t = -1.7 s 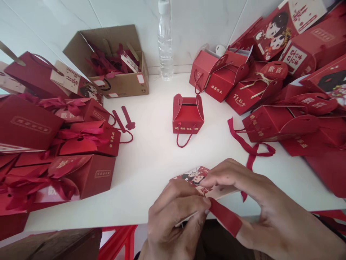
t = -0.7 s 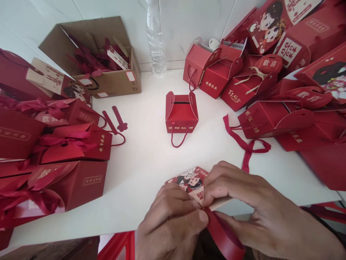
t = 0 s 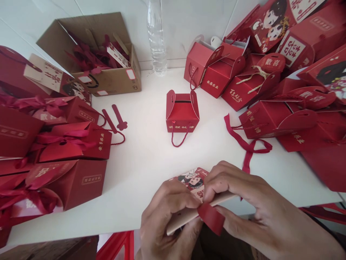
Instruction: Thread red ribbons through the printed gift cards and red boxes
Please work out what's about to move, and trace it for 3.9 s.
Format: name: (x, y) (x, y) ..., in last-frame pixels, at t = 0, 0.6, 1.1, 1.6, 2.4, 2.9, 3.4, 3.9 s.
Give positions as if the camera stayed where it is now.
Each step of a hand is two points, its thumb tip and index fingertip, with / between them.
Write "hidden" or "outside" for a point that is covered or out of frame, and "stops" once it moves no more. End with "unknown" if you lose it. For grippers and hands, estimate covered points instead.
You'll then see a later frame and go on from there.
wedding-couple gift box with cream flap and red ribbon loop: (194, 189) (194, 193) (196, 194) (197, 195) (198, 196) (206, 203) (206, 206) (202, 204)
left hand: (200, 209)/(200, 209) (210, 220)/(205, 224) (216, 236)/(205, 232) (210, 224)/(208, 227) (195, 213)/(198, 218) (187, 180)/(183, 174) (192, 164)/(178, 156) (198, 178)/(188, 170)
right hand: (209, 213)/(206, 207) (216, 225)/(214, 220) (220, 230)/(220, 232) (220, 224)/(218, 226) (215, 213)/(209, 212) (206, 173)/(194, 167) (204, 171)/(194, 172) (204, 177)/(192, 173)

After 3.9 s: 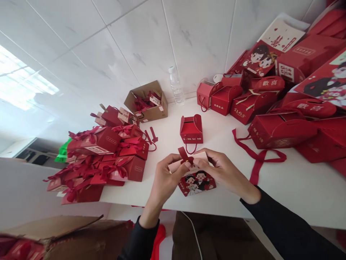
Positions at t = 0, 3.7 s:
right hand: (193, 160)/(191, 162) (193, 172)/(194, 169)

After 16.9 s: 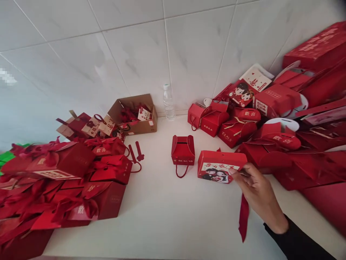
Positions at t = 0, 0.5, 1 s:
flat red gift box with cartoon couple panel: (220, 168) (217, 197) (230, 204)
right hand: (229, 170)/(229, 166) (236, 200)/(229, 188) (234, 211)/(230, 186)

